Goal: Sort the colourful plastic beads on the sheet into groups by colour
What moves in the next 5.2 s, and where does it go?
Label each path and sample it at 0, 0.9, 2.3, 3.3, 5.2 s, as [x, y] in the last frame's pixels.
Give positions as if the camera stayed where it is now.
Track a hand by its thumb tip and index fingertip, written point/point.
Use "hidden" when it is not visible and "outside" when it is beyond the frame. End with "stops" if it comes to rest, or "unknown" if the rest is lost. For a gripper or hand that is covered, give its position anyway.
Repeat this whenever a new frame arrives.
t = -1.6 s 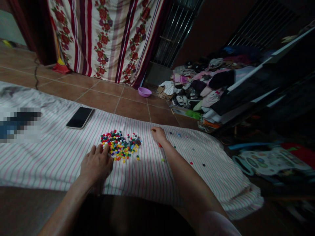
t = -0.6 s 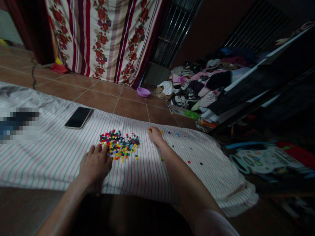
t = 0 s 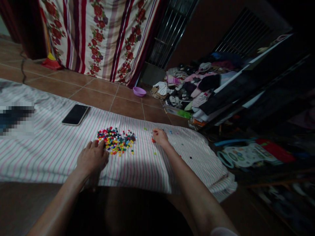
left hand: [106, 151]/[104, 144] [105, 152]/[103, 144] [105, 151]/[103, 144] [114, 155]/[109, 143] [114, 149]/[109, 138]
right hand: [154, 134]/[152, 132] [151, 141]/[149, 141] [143, 142]/[139, 140] [135, 145]/[134, 145] unknown

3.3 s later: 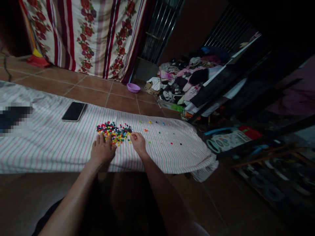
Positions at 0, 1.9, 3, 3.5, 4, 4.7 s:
yellow bead: [131, 136] hidden [160, 130] [152, 122] stops
left hand: [114, 145]/[109, 136] [114, 140]/[108, 131] [110, 140]/[108, 135] [109, 139]/[107, 135] [109, 139]/[106, 133] [108, 137]/[105, 131]

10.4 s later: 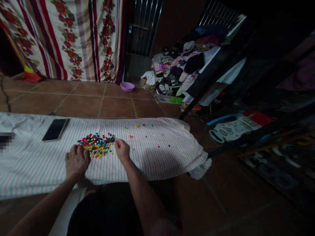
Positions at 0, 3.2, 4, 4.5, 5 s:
grey bead: [116, 142] [164, 137] stops
right hand: [116, 143]/[114, 141] [166, 139]/[163, 137] [165, 138]/[163, 136] [165, 138]/[161, 135] [131, 144]/[128, 141]

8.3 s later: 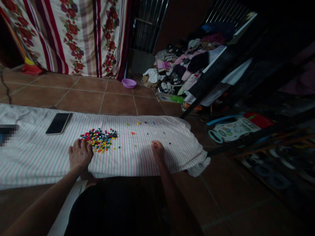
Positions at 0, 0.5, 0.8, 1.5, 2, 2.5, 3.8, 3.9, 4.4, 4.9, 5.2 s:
lime green bead: hidden hidden hidden hidden hidden hidden [106, 147] [106, 146] [127, 143] [137, 144] [137, 144]
right hand: [154, 145]/[151, 142] [150, 146]/[148, 144] [149, 147]/[148, 143] [149, 146]/[149, 143] [130, 151]/[128, 148] [119, 147]/[116, 145] [106, 147]/[104, 146] [106, 146]/[104, 146] [127, 144]/[125, 143] [138, 146]/[136, 144] [138, 146]/[136, 144]

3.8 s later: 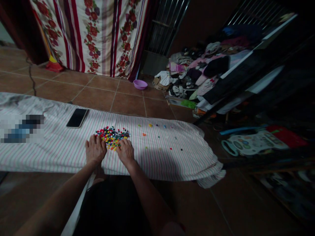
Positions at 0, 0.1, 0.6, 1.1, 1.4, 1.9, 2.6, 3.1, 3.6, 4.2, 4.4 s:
lime green bead: [119, 146] [118, 145] [139, 144] [148, 146] stops
right hand: [118, 146]/[117, 145] [118, 145]/[117, 144] [139, 145]/[137, 144] [149, 149]/[146, 147] [149, 149]/[147, 146] [150, 152]/[146, 146] [133, 145]/[130, 142] [125, 145]/[123, 142] [125, 145]/[124, 143] [128, 143]/[126, 142] [129, 143]/[127, 141]

